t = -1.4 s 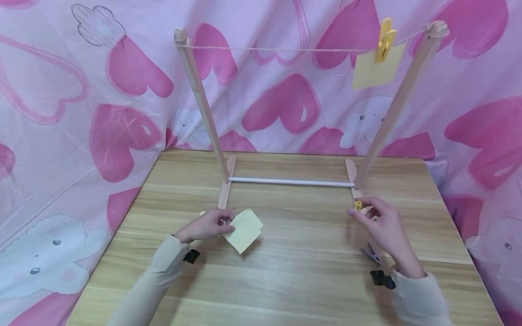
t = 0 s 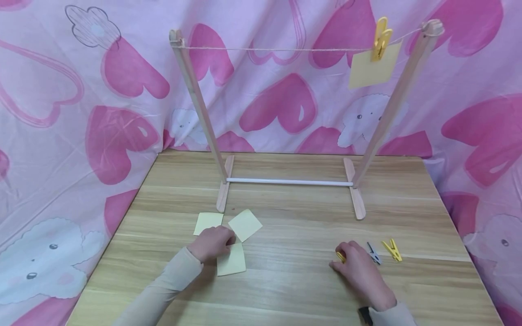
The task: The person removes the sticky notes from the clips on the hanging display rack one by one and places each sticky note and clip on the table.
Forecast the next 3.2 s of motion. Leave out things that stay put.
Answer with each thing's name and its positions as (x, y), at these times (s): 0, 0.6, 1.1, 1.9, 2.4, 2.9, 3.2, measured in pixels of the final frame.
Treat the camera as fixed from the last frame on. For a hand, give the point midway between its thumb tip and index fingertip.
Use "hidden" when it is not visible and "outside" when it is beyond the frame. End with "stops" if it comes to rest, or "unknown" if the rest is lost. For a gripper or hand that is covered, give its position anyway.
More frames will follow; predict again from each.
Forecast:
left hand: (225, 250) (227, 250) (236, 240) (233, 157) (231, 122) (245, 95) (254, 92)
right hand: (335, 261) (335, 261) (351, 222) (398, 131) (416, 98) (415, 62) (410, 44)

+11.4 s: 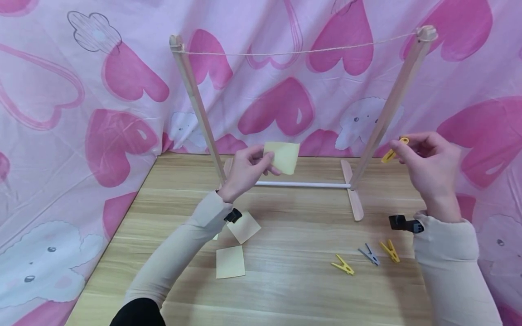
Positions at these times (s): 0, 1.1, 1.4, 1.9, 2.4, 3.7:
yellow sticky note: (281, 158) (273, 190) (271, 196) (271, 210) (263, 232) (256, 239)
yellow clothespin: (394, 150) (368, 183) (359, 193) (349, 206) (337, 223) (331, 239)
left hand: (276, 157) (265, 191) (262, 197) (267, 207) (260, 228) (259, 233)
right hand: (400, 141) (371, 177) (360, 187) (348, 201) (337, 217) (330, 232)

